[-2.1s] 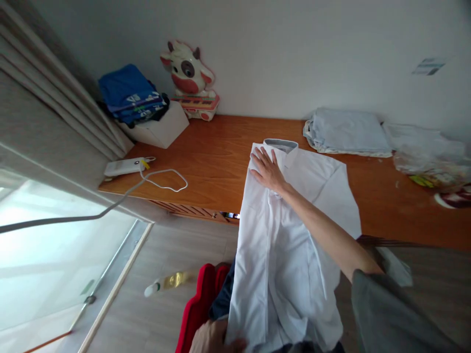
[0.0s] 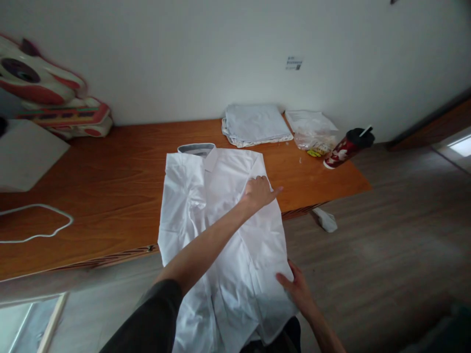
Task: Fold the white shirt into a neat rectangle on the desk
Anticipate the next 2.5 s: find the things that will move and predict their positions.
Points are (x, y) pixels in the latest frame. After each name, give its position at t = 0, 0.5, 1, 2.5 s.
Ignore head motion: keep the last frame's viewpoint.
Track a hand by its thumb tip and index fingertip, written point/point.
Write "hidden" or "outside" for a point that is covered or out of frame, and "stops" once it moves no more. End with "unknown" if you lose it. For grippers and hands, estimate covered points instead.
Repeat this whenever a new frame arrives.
white collared shirt: (224, 245) (224, 236) (205, 242) (209, 250)
left hand: (283, 186)/(265, 184) (262, 172)/(261, 175) (219, 188)/(213, 183) (228, 300)/(236, 287)
right hand: (278, 273)/(277, 263) (274, 293)/(274, 281) (227, 321)/(212, 301) (253, 305)/(261, 284)

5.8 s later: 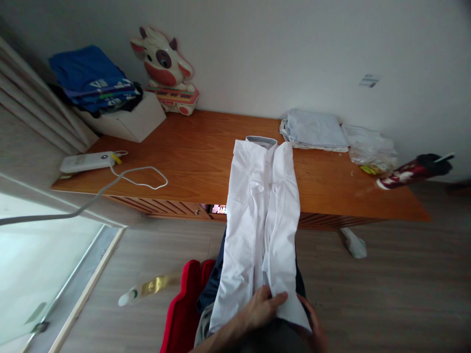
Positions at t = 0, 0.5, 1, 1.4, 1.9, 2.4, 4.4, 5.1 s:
white collared shirt: (261, 230) (261, 230) (260, 230) (262, 229) (269, 227) (267, 226) (267, 224) (267, 222)
left hand: (286, 297)/(285, 303) (281, 291)/(283, 300) (265, 306)/(266, 297) (277, 265)/(270, 245) (277, 256)/(281, 251) (277, 256)/(273, 247) (289, 271)/(290, 278) (284, 264)/(284, 272)

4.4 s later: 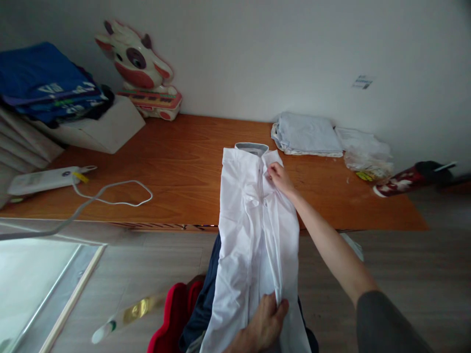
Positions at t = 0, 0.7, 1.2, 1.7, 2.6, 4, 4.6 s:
left hand: (284, 301)/(286, 307) (279, 293)/(279, 300) unknown
right hand: (271, 169)/(268, 171) (264, 171)/(266, 177) (265, 167)/(264, 173) (261, 154)/(264, 155) (265, 166)/(263, 154) (304, 232)/(302, 222) (286, 277)/(285, 269)

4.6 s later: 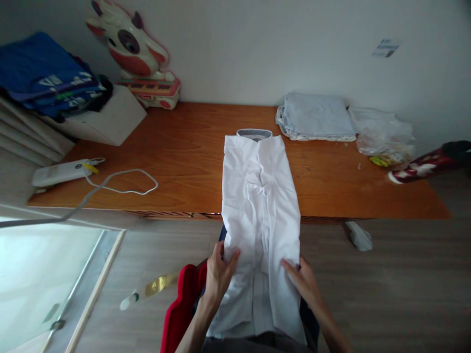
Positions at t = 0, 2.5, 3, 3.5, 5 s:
right hand: (288, 262)/(288, 255) (287, 330)/(287, 334) (291, 331)/(288, 336) (293, 329)/(301, 338) (245, 333)/(238, 326)

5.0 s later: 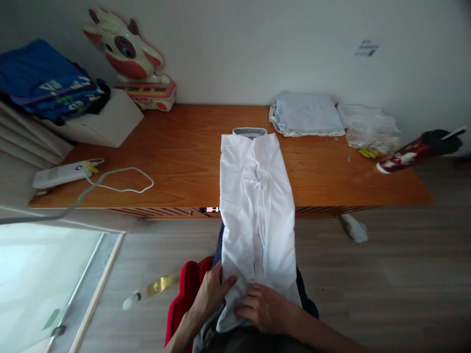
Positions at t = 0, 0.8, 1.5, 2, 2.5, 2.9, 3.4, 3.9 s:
white collared shirt: (258, 224) (258, 229) (263, 220) (254, 160) (252, 161) (255, 165) (256, 169) (258, 171)
left hand: (236, 274)/(229, 273) (228, 272)/(243, 265) (234, 271)/(248, 254) (228, 133)/(234, 140) (222, 158)/(228, 161) (231, 181)/(232, 172) (231, 188)/(239, 189) (233, 190)/(236, 182)
right hand: (246, 319)/(240, 313) (294, 273)/(278, 271) (303, 264)/(292, 259) unknown

